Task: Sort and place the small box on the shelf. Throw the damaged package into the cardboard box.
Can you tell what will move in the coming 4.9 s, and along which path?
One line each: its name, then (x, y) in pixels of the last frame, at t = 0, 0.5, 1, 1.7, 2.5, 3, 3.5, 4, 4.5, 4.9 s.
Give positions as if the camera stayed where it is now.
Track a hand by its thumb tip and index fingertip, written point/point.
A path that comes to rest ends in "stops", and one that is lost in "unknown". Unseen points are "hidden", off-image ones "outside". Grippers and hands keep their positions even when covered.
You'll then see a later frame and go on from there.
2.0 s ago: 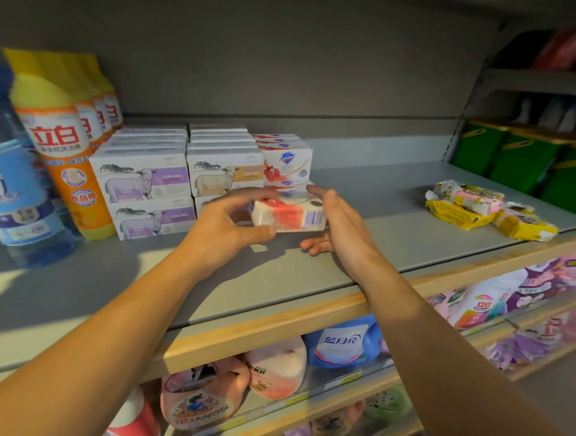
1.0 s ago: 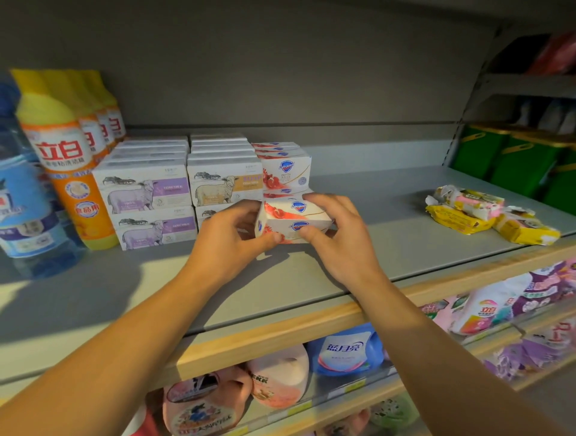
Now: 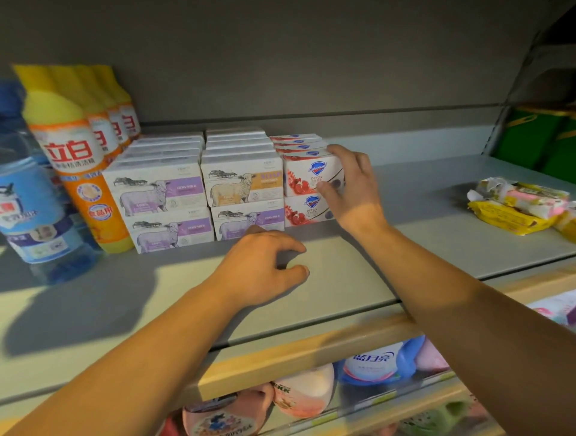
torn yellow and pink soap package: (533, 198) (533, 198) (533, 198) (533, 198) (533, 198) (533, 198) (533, 198) (533, 198) (499, 184) (421, 205)
left hand: (307, 266)/(306, 244) (305, 267)/(304, 247) (302, 265)/(302, 248) (301, 263)/(300, 249) (299, 263)/(302, 248) (299, 263)/(300, 244) (299, 255)/(303, 239) (434, 225)/(432, 216) (432, 206)/(438, 210) (415, 201)/(423, 201)
right hand: (316, 183)/(331, 147) (315, 200)/(331, 175) (331, 205)/(331, 200) (337, 207)/(335, 200) (314, 208)/(335, 184) (308, 180)/(319, 147) (335, 187)/(355, 151) (530, 198)/(556, 178) (494, 199)/(514, 168) (431, 235)/(435, 196)

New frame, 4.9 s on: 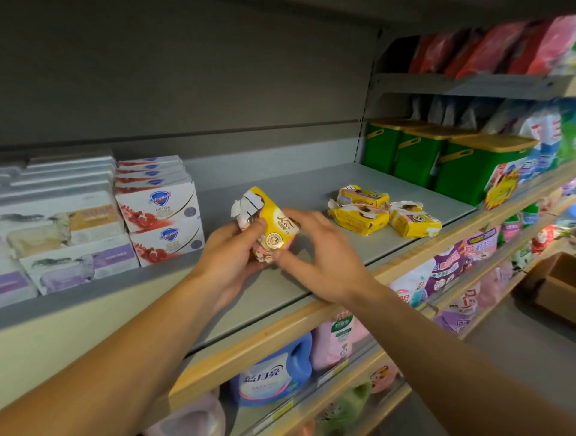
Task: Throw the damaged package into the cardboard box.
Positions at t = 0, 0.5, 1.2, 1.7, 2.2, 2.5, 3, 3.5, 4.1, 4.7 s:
torn yellow and pink soap package: (266, 224) (287, 234) (284, 234) (267, 365) outside outside outside outside outside outside
torn yellow and white soap package: (414, 221) (406, 217) (409, 206) (384, 336) outside outside outside outside outside outside
left hand: (263, 220)/(272, 219) (283, 230)/(290, 227) (286, 231)/(288, 226) (258, 366)/(276, 361) outside outside outside outside outside outside
right hand: (272, 253)/(278, 213) (407, 209)/(430, 212) (414, 217)/(432, 196) (409, 387)/(397, 363) outside outside outside outside outside outside

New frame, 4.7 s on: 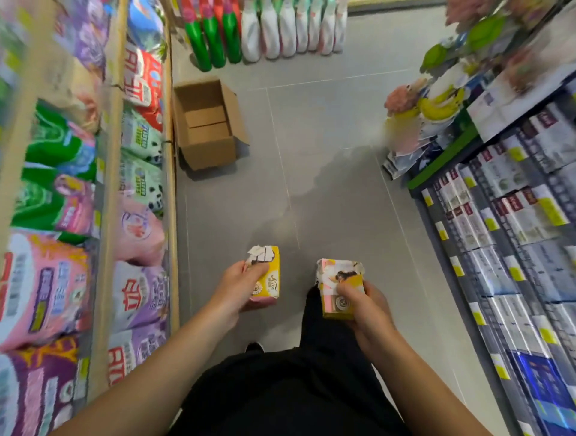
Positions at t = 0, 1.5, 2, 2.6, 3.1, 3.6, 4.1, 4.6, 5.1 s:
torn yellow and pink soap package: (263, 275) outside (203, 21) (207, 112) (212, 133) stops
torn yellow and white soap package: (340, 288) outside outside (204, 95) (208, 118) stops
left hand: (267, 266)/(266, 266) outside (199, 17)/(200, 21) (205, 110)/(204, 115) (211, 131)/(209, 138) (204, 56)/(204, 53) outside outside (374, 80)/(369, 88)
right hand: (336, 288)/(336, 281) outside outside (201, 94)/(201, 95) (207, 116)/(201, 114) (211, 43)/(211, 48) outside outside (317, 48)/(310, 64)

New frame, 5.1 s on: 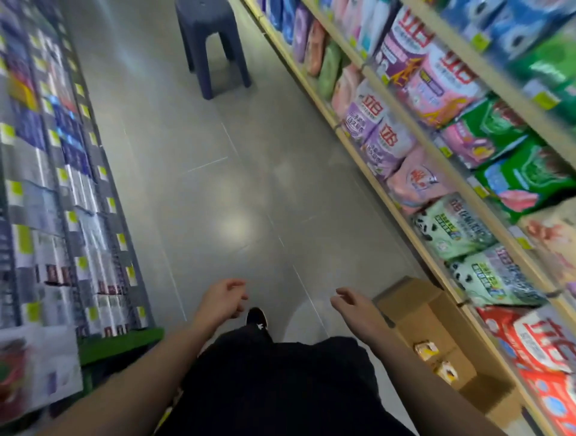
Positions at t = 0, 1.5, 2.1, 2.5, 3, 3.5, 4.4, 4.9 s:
left hand: (240, 289)/(245, 286) outside outside outside outside outside outside outside
right hand: (331, 299)/(334, 292) (271, 12)/(274, 23) outside outside outside outside outside outside

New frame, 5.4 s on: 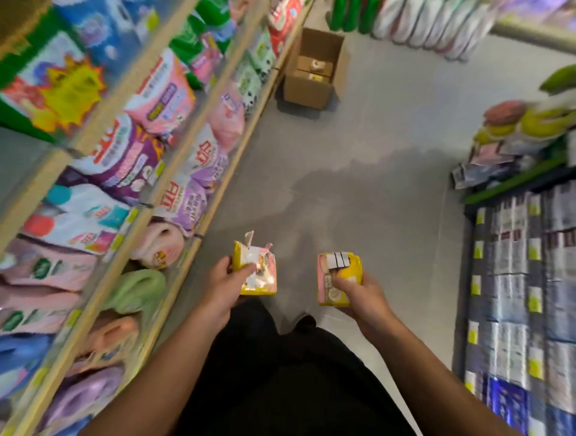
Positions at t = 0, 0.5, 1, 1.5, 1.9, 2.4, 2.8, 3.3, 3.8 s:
yellow soap package with torn flaps: (256, 269) (335, 175) (384, 107) (413, 33) outside outside outside (336, 37) (316, 89)
torn yellow soap package with barcode: (339, 279) (416, 237) (452, 144) (467, 48) outside outside outside (343, 19) (320, 76)
left hand: (254, 265)/(252, 260) (340, 165)/(337, 165) (392, 96)/(387, 97) (424, 16)/(413, 26) outside outside outside (336, 30)/(332, 34) (318, 83)/(311, 89)
right hand: (332, 282)/(331, 272) (411, 228)/(415, 230) (451, 133)/(454, 135) (469, 37)/(469, 39) outside outside outside (342, 13)/(343, 15) (322, 72)/(316, 69)

